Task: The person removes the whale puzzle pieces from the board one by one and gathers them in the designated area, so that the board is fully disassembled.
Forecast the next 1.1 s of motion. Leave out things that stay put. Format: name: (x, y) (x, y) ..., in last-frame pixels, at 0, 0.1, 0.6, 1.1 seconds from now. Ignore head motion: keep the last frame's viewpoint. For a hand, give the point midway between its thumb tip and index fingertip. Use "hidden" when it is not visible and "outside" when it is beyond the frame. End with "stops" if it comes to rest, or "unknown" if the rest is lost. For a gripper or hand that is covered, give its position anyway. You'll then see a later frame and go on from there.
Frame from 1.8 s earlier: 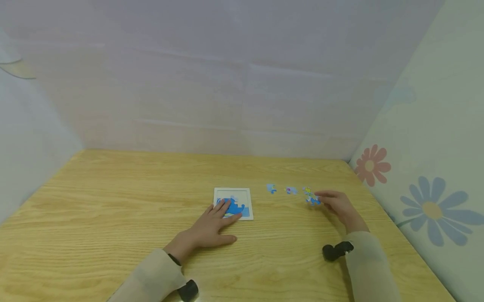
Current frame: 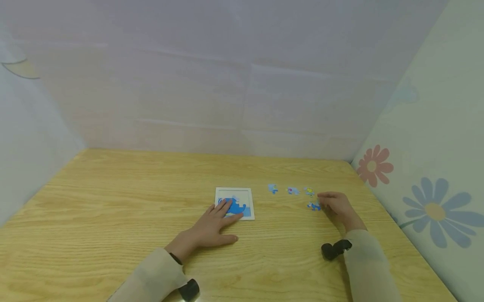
right hand: (312, 197) (311, 194) (286, 187) (255, 185)

